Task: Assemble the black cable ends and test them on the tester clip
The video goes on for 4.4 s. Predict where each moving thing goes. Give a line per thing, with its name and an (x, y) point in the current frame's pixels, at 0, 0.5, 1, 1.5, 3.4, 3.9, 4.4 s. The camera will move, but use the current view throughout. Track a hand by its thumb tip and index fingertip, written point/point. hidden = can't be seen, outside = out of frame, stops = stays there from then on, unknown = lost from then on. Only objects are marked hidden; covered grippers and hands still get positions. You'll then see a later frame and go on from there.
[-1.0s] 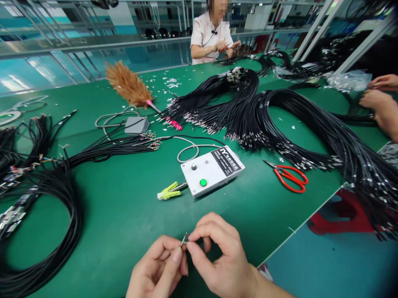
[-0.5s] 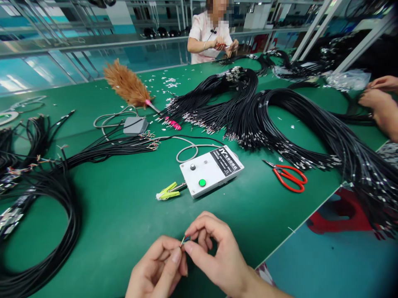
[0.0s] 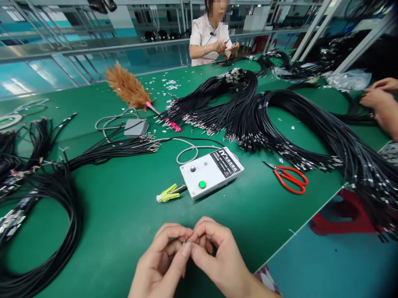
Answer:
black cable with stripped end: (185, 244) (183, 245) (183, 249) (186, 251) (184, 253) (178, 249) (181, 249)
left hand: (192, 241)/(192, 237) (179, 239)/(180, 239) (178, 241)/(179, 245) (185, 243)/(185, 250) unknown
right hand: (188, 245)/(190, 249) (189, 247)/(189, 251) (193, 242)/(191, 245) (192, 250)/(193, 255) (193, 254)/(191, 252) (190, 254)/(192, 255) (184, 253)/(183, 252)

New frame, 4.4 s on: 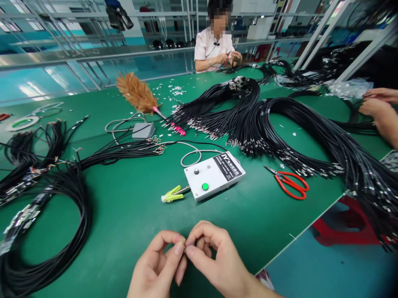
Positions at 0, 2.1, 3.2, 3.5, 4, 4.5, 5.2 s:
left hand: (183, 241)/(183, 246) (194, 237)/(188, 247) (173, 237)/(178, 232) (172, 237)/(176, 233) (194, 240)/(190, 241) unknown
right hand: (187, 250)/(186, 249) (203, 253)/(197, 255) (186, 247)/(186, 243) (180, 246)/(184, 250) (184, 245)/(190, 249) (197, 238)/(194, 245) (191, 246)/(189, 252)

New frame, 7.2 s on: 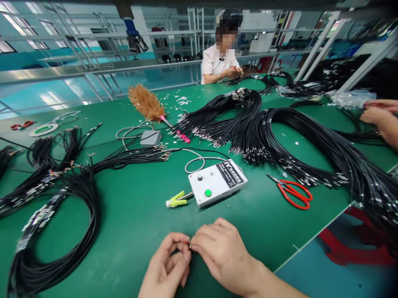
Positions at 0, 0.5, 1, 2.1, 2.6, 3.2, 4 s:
black cable with stripped end: (189, 245) (191, 240) (192, 243) (172, 240) (155, 213) (162, 207) (162, 208)
right hand: (194, 245)/(192, 250) (204, 239)/(201, 233) (196, 241)/(195, 245) (179, 237)/(182, 245) (181, 202)/(181, 200) (182, 200)/(183, 204) (212, 211)/(207, 213)

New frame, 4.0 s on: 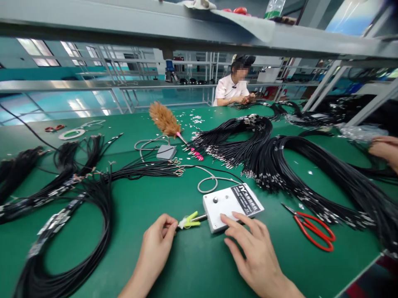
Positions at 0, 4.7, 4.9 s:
black cable with stripped end: (177, 228) (196, 278) (193, 275)
left hand: (179, 222)/(175, 230) (195, 275)/(193, 283) (191, 271)/(190, 281)
right hand: (231, 239)/(227, 240) (208, 279)/(207, 288) (210, 280)/(207, 263)

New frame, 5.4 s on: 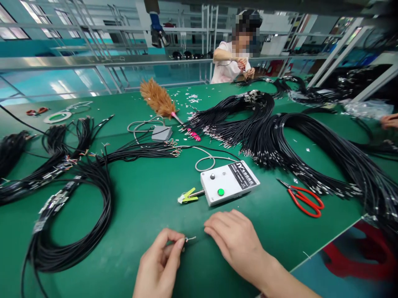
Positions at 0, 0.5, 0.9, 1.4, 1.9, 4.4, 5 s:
black cable with stripped end: (186, 240) (174, 221) (172, 207) (176, 205) (174, 204) (126, 209) (126, 209)
black cable with stripped end: hidden hidden hidden hidden hidden (178, 280) (157, 297)
left hand: (183, 239)/(184, 247) (173, 218)/(170, 226) (170, 202)/(166, 209) (175, 197)/(172, 205) (177, 196)/(172, 204) outside/(173, 289) (215, 259)/(216, 270)
right hand: (204, 231)/(202, 233) (193, 204)/(193, 200) (193, 195)/(193, 198) (191, 195)/(193, 199) (191, 199)/(193, 194) (231, 245)/(220, 241) (231, 248)/(225, 249)

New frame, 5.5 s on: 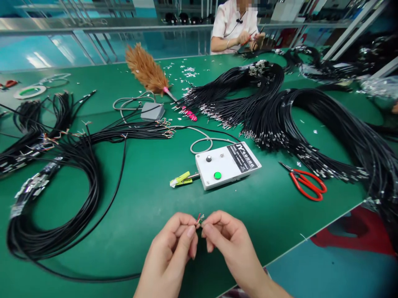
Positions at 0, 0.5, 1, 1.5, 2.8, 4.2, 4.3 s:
black cable with stripped end: (134, 276) (132, 271) (191, 218) (187, 217) (190, 225) (188, 220) (192, 224)
left hand: (195, 224)/(199, 232) (195, 221)/(194, 229) (192, 215)/(192, 217) (183, 217)/(184, 219) (190, 215)/(189, 220) (188, 216)/(187, 219) (192, 218)/(189, 223)
right hand: (205, 222)/(205, 229) (197, 218)/(197, 224) (191, 218)/(196, 226) (193, 221)/(193, 209) (194, 241)/(192, 224) (209, 216)/(205, 212) (197, 229)/(199, 223)

